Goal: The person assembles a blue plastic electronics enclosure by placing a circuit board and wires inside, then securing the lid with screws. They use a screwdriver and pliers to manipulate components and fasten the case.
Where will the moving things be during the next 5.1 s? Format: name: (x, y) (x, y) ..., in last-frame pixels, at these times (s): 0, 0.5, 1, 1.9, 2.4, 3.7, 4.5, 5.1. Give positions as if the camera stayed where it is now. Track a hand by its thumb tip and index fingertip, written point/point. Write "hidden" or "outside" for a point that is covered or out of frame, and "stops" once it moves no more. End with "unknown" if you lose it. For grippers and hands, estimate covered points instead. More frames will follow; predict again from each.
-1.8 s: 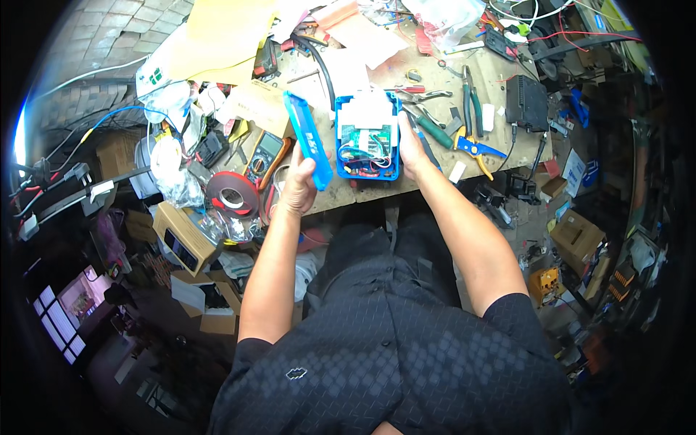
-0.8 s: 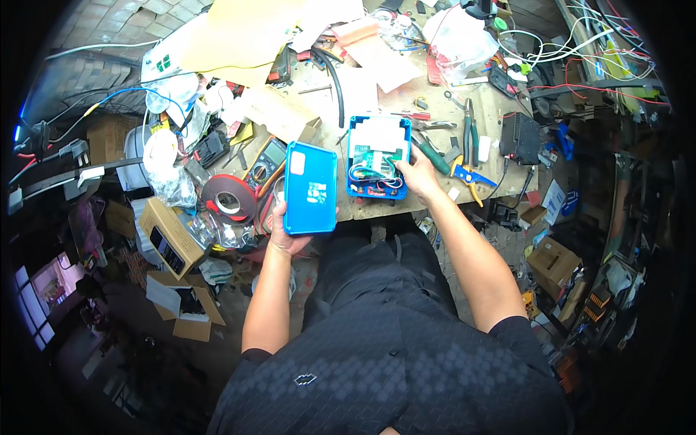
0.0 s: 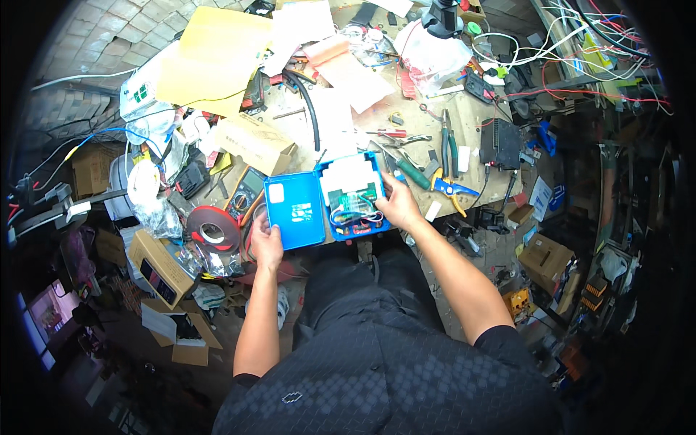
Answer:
left hand: (276, 224)/(268, 211) (275, 221)/(257, 210) (270, 220)/(251, 209) (268, 221)/(254, 209) (252, 209)/(247, 202) (319, 196)/(324, 193) (345, 208)/(345, 205) (344, 209)/(344, 204)
right hand: (376, 198)/(377, 171) (377, 210)/(375, 183) (394, 203)/(393, 183) (395, 207)/(396, 202) (397, 204)/(397, 194) (389, 200)/(380, 192) (392, 172)/(392, 165) (372, 163)/(376, 157)

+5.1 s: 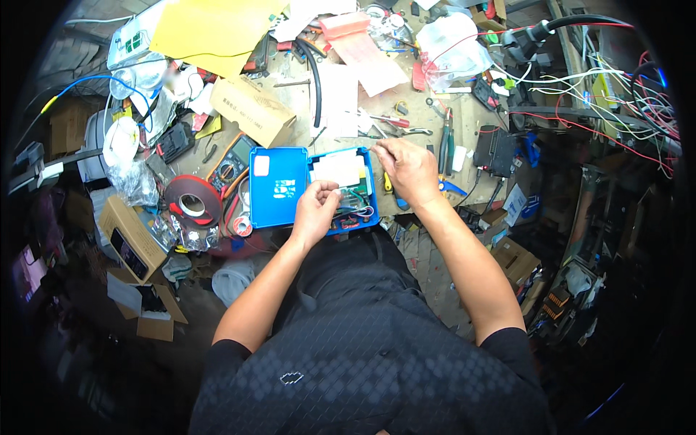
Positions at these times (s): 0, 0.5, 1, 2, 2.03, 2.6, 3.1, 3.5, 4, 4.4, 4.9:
thin metal rod: (347, 187) (320, 172) hidden hidden hidden hidden hidden hidden hidden hidden hidden
left hand: (337, 192)/(336, 186) (315, 175)/(329, 177) (206, 148)/(202, 156) (255, 185)/(251, 180) (258, 186)/(253, 180) (340, 220)/(337, 215) (338, 214)/(336, 210) (336, 215)/(334, 210) (337, 211)/(335, 205) (337, 209)/(336, 204) (349, 178)/(345, 164)
right hand: (377, 150)/(382, 145) (333, 208)/(332, 193) (407, 79)/(404, 73) (409, 52)/(414, 52) (409, 53)/(415, 53) (394, 146)/(396, 145) (381, 154)/(385, 156) (376, 151)/(383, 153) (375, 151)/(383, 154) (370, 151)/(379, 152) (366, 152)/(372, 154)

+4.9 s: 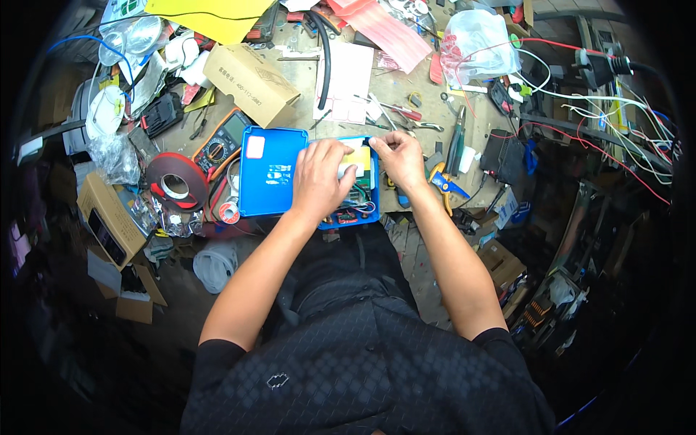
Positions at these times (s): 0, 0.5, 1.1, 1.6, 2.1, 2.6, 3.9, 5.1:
blue enclosure with circuit board: (350, 182) (345, 185) (346, 184) (342, 180) (344, 182) (345, 182) (330, 173) (323, 167)
green-handled pliers: (457, 139) (457, 139) (457, 139) (459, 131) (386, 155) (382, 149) (428, 204) (397, 199)
left hand: (352, 170)/(349, 153) (372, 152)/(371, 137) (368, 145)/(365, 140) (366, 147)/(363, 131) (363, 159)/(350, 131) (364, 158)/(349, 131) (367, 157)/(351, 153) (347, 149)/(322, 111)
right hand: (371, 142)/(377, 145) (412, 155)/(414, 155) (417, 167)/(426, 155) (440, 150)/(457, 148) (387, 185)/(401, 149) (384, 175)/(396, 137) (410, 230)/(431, 200) (387, 225)/(379, 204)

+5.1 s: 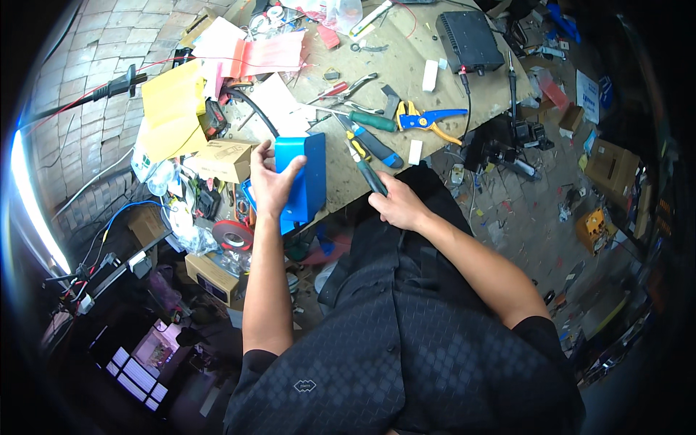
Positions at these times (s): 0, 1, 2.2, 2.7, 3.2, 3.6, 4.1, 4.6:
green-handled pliers: (367, 169) (386, 153) (389, 91) stops
left hand: (299, 158)/(269, 145) (313, 161)/(273, 145) stops
right hand: (372, 197)/(372, 178) (396, 179)/(393, 162) (364, 152)/(364, 141) (372, 154)/(376, 149) (367, 154)/(369, 147) (366, 144)/(365, 137) (354, 127)/(357, 148) (357, 133)/(354, 131)

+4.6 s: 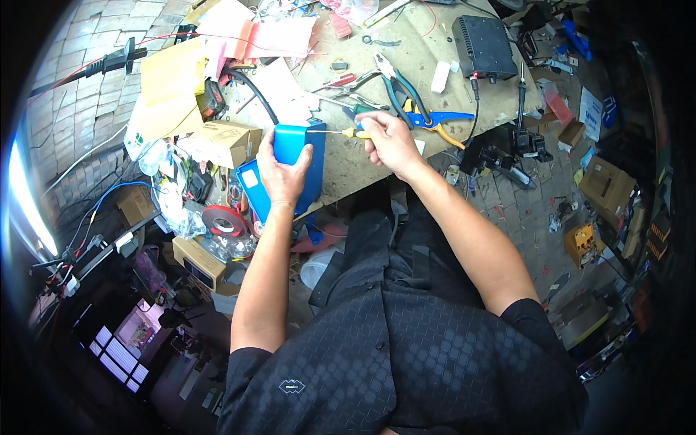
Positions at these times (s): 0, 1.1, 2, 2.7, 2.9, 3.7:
left hand: (309, 148)/(271, 130) (272, 125)/(278, 122) stops
right hand: (362, 128)/(358, 125) (363, 124)/(355, 140) (354, 140)/(355, 134) stops

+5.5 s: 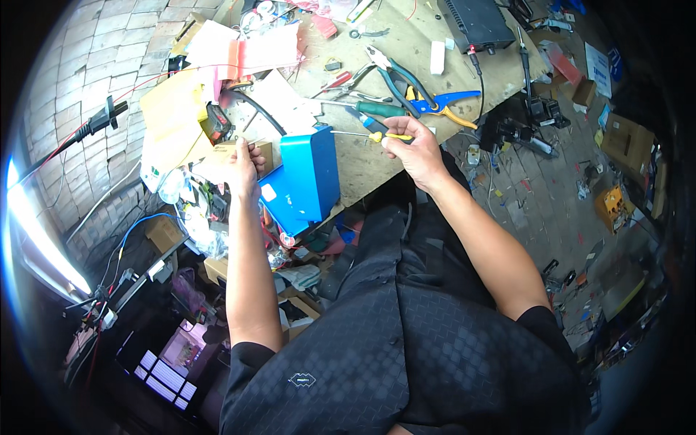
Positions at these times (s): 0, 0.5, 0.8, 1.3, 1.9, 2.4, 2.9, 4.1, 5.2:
blue enclosure with circuit board: (310, 174) (312, 173) (311, 173) (323, 152) (299, 168) (295, 168) (293, 167) (290, 164) (291, 161)
small yellow screwdriver: (376, 136) (363, 114) (368, 108) (368, 114) stops
left hand: (242, 138)/(253, 147) (284, 122)/(283, 122) (312, 140)/(277, 136) (351, 175)/(335, 158) (315, 175)/(282, 165) (299, 163)/(270, 154) (290, 162)/(271, 160) (309, 159)/(267, 155) (318, 165)/(266, 155)
right hand: (382, 140)/(383, 125) (367, 124)/(365, 113) (378, 132)/(386, 105) (323, 149)/(337, 127) (296, 169)/(300, 138) (347, 195)/(343, 182) (345, 142)/(346, 138) (382, 168)/(385, 163) (361, 172)/(364, 167)

